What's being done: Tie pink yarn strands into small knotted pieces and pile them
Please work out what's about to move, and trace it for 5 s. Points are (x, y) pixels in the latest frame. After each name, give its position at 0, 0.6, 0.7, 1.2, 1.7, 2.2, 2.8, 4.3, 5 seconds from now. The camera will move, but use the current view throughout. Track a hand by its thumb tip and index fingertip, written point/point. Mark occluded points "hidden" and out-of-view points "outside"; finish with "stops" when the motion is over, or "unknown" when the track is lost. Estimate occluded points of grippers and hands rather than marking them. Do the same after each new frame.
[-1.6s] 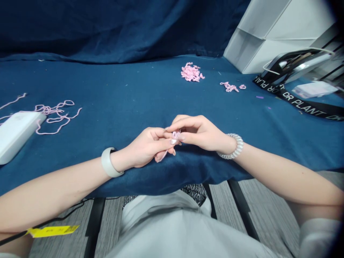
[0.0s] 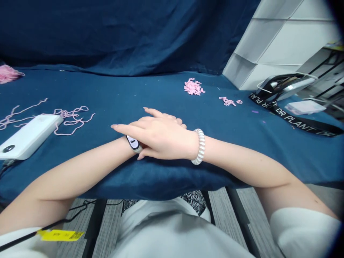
pink yarn strand: hidden hidden (168, 121) (173, 148) (171, 148) (175, 146) (177, 133) (175, 123) (174, 124)
right hand: (137, 153)/(113, 130) (161, 146)/(156, 116) (174, 137)/(171, 112) (174, 154)/(164, 144) (176, 144)/(176, 144) (177, 142)/(180, 144) (184, 126)/(184, 129) (178, 128)/(179, 124) (179, 126)/(182, 119)

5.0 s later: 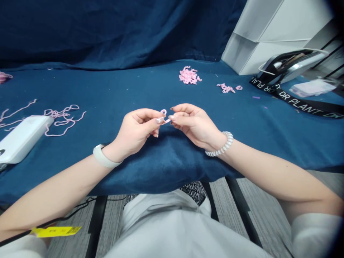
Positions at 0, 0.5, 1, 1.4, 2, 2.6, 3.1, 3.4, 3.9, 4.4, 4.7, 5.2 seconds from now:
pink yarn strand: (164, 117) (167, 124) (169, 134) (167, 135) (166, 131) (167, 128) (164, 130) (166, 130) (168, 142) (167, 146) (165, 149) (164, 153)
left hand: (167, 120)/(162, 120) (169, 122)/(168, 124) (175, 141)/(169, 141) (173, 133)/(164, 134) (169, 127)/(161, 130) (169, 125)/(161, 126) (171, 126)/(161, 127) (171, 130)/(159, 130) (175, 145)/(166, 142) (171, 141)/(169, 143) (167, 129)/(167, 137) (172, 131)/(168, 139)
right hand: (169, 119)/(174, 111) (169, 118)/(179, 106) (165, 126)/(170, 119) (163, 127)/(171, 137) (167, 130)/(171, 133) (168, 125)/(172, 131) (169, 132)/(169, 135) (169, 128)/(172, 131) (170, 141)/(174, 145) (168, 147)/(173, 147) (166, 150)/(169, 150) (166, 151)/(168, 157)

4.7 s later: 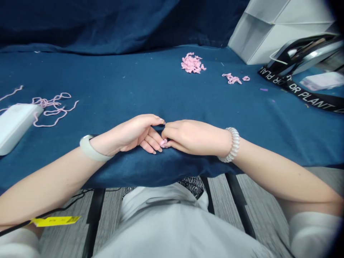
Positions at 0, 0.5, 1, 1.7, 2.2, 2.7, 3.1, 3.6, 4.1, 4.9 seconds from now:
pink yarn strand: (164, 143) (163, 147) (163, 133) (167, 121) (167, 121) (167, 123) (167, 124) (167, 123) (168, 117) (166, 121)
left hand: (167, 121)/(167, 130) (171, 124)/(168, 132) (165, 120)/(163, 122) (170, 124)/(167, 126) (169, 123)/(169, 122) (169, 125)/(168, 124) (169, 126)/(169, 125) (168, 124)/(167, 126) (166, 120)/(165, 120) (166, 124)/(164, 124)
right hand: (165, 144)/(168, 144) (165, 145)/(166, 151) (166, 134)/(171, 139) (168, 121)/(174, 128) (167, 120)/(173, 127) (167, 122)/(174, 128) (166, 124)/(173, 130) (165, 121)/(173, 127) (168, 113)/(177, 122) (164, 122)/(172, 128)

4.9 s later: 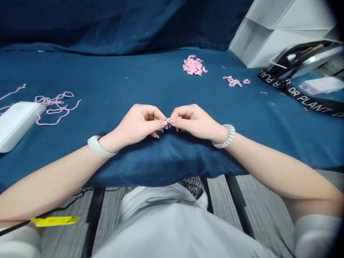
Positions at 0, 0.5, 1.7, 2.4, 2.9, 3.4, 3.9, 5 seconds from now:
pink yarn strand: (168, 121) (169, 121) (167, 116) (167, 115) (169, 116) (166, 117) (167, 110) hidden
left hand: (168, 124)/(166, 125) (168, 124)/(167, 125) (172, 118)/(168, 122) (166, 114)/(165, 120) (166, 114)/(163, 121) (166, 113)/(162, 121) (162, 110)/(163, 110) (175, 138)/(178, 136)
right hand: (166, 123)/(174, 129) (168, 121)/(176, 129) (167, 115)/(173, 124) (168, 112)/(176, 122) (170, 105)/(178, 123) (167, 116)/(174, 125) (170, 111)/(175, 119) (191, 72)/(202, 53)

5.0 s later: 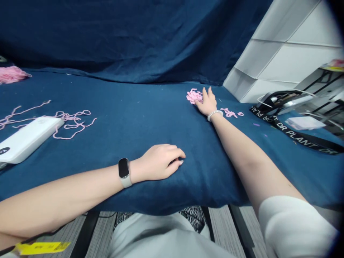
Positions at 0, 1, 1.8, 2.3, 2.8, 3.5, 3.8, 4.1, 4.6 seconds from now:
pink yarn strand: (28, 110) (28, 110) (28, 110) (19, 88) (48, 112) (64, 93) (172, 122) (174, 137) (171, 123)
left hand: (181, 161)/(184, 159) (91, 121)/(85, 118) (25, 98)/(15, 112) (13, 75)/(7, 87) (54, 110)/(53, 106) (74, 71)/(86, 61) (169, 98)/(168, 92) (168, 140)/(169, 142) (161, 105)/(153, 130)
right hand: (195, 102)/(204, 89) (195, 92)/(205, 81) (199, 93)/(209, 87) (197, 96)/(206, 89) (197, 98)/(204, 90) (187, 70)/(190, 63) (159, 85)/(152, 112) (183, 135)/(186, 145) (184, 130)/(187, 136)

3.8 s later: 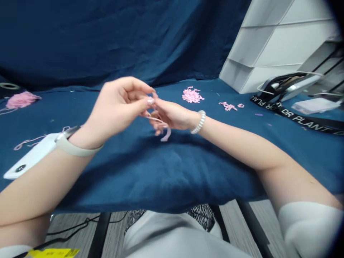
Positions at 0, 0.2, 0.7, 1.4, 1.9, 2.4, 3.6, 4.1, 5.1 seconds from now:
pink yarn strand: (162, 125) (169, 138) (163, 126) (176, 134) (177, 141) (185, 144) (184, 139) (184, 142) (165, 145)
left hand: (156, 103)/(155, 96) (164, 142)/(165, 144) (146, 111)/(144, 135) (152, 111)/(164, 118) (162, 131)/(164, 124) (170, 143)/(173, 129) (166, 135)/(168, 127) (169, 137)/(168, 137) (167, 134)/(171, 131)
right hand: (146, 91)/(144, 117) (176, 136)/(182, 145) (180, 130)/(183, 135) (198, 111)/(204, 120) (204, 104)/(216, 124) (204, 105)/(219, 118) (202, 112)/(201, 103) (198, 115)/(199, 114) (166, 133)/(171, 139)

